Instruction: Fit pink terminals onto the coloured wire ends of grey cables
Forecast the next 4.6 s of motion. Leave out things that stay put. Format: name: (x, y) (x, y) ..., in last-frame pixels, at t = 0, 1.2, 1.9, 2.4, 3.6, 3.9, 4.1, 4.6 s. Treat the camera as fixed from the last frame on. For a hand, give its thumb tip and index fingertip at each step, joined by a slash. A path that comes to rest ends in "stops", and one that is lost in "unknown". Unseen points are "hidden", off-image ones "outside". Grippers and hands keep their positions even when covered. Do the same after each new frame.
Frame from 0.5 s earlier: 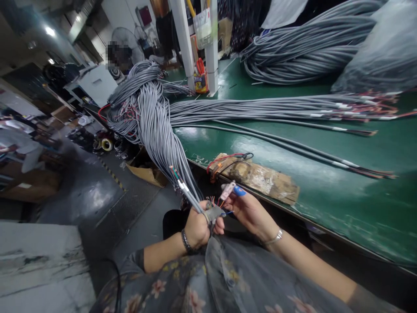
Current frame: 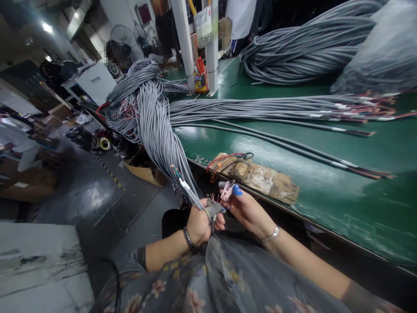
right hand: (234, 187)/(223, 189) (233, 186)/(227, 193) (234, 185)/(226, 191) (233, 186)/(232, 197) (232, 186)/(226, 190) (237, 184)/(226, 193) unknown

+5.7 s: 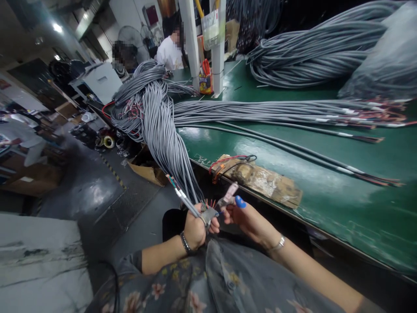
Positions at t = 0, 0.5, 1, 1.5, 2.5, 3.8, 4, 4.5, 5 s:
grey cable with coloured wire ends: (195, 210) (201, 208) (200, 208) (195, 206) (201, 204) (203, 201) (201, 203) (209, 206) (202, 219)
left hand: (216, 206)/(212, 213) (227, 213)/(221, 220) (225, 210)/(220, 219) (218, 204)/(215, 211) (225, 205)/(221, 212) (226, 205)/(224, 213) (225, 208)/(223, 218) (229, 211)/(228, 218) (229, 244)/(237, 235)
right hand: (235, 198)/(224, 205) (222, 210)/(222, 212) (218, 206)/(222, 211) (225, 201)/(229, 205) (239, 183)/(227, 190) (234, 187)/(227, 193) (241, 187)/(230, 193) (236, 208)/(232, 208) (230, 233)/(226, 235)

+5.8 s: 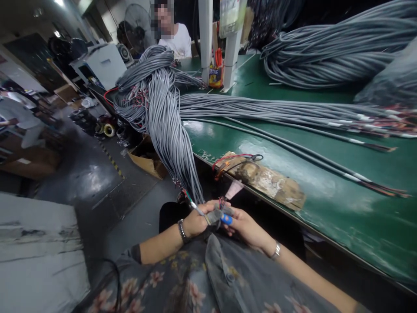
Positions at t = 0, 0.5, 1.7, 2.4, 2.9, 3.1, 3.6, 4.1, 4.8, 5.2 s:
grey cable with coloured wire ends: (201, 210) (201, 207) (197, 202) (197, 204) (194, 202) (194, 201) (204, 195) stops
left hand: (223, 214)/(230, 213) (227, 211)/(222, 223) (220, 202)/(213, 208) (220, 208)/(213, 214) (216, 202)/(212, 208) (215, 202)/(210, 209) (227, 207)/(219, 209) (229, 206)/(219, 208) (225, 202)/(217, 206) (227, 205)/(219, 209)
right hand: (221, 216)/(221, 220) (224, 207)/(225, 208) (220, 206)/(224, 212) (220, 206)/(221, 207) (218, 206)/(222, 212) (222, 208)/(223, 212) (243, 186)/(227, 191) stops

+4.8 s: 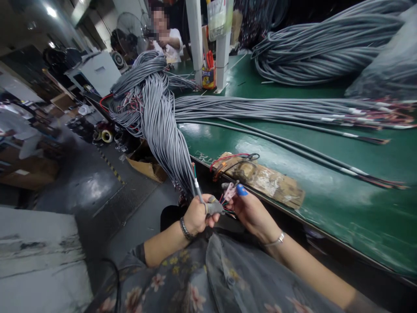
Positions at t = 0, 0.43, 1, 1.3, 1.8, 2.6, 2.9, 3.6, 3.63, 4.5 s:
right hand: (237, 185)/(228, 194) (239, 185)/(228, 191) (235, 185)/(228, 192) (241, 185)/(230, 197) (241, 183)/(228, 185) (238, 187)/(225, 187) (237, 188)/(226, 187) (237, 186)/(230, 190) (237, 186)/(229, 190) (238, 183)/(225, 184)

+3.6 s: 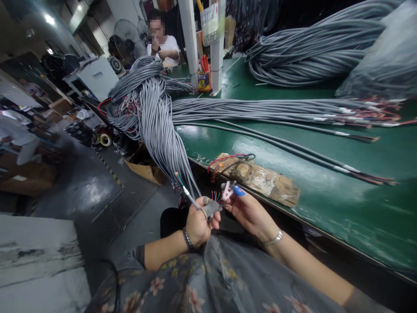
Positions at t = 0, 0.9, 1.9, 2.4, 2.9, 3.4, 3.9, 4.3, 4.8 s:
grey cable with coloured wire ends: (196, 203) (197, 203) (207, 212) (202, 207) (195, 203) (198, 201) (199, 203) (209, 209) (200, 206)
left hand: (218, 201)/(213, 208) (221, 202)/(215, 208) (237, 225)/(226, 228) (230, 213)/(220, 219) (222, 204)/(215, 211) (225, 203)/(219, 209) (227, 206)/(220, 212) (237, 224)/(226, 227) (227, 211)/(220, 218)
right hand: (234, 187)/(227, 190) (235, 183)/(222, 185) (221, 213)/(226, 217) (228, 212)/(226, 213) (237, 185)/(224, 194) (238, 183)/(227, 197) (239, 186)/(223, 196) (219, 214)/(222, 220) (225, 213)/(227, 216)

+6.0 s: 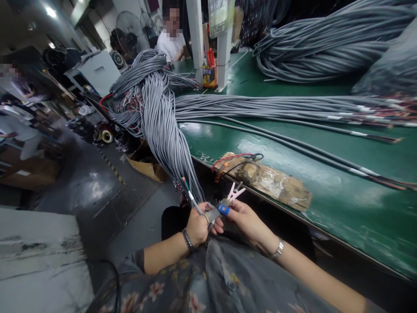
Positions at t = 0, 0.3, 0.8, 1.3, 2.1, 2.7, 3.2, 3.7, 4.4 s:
grey cable with coloured wire ends: (197, 206) (197, 206) (199, 207) (200, 201) (201, 202) (202, 199) (201, 199) (200, 202) (200, 204)
right hand: (217, 206)/(221, 210) (221, 206)/(225, 212) (223, 202)/(228, 208) (243, 186)/(227, 193) (239, 186)/(231, 193) (243, 186)/(229, 191) (248, 183)/(228, 189) (240, 187)/(230, 193) (245, 185)/(229, 191)

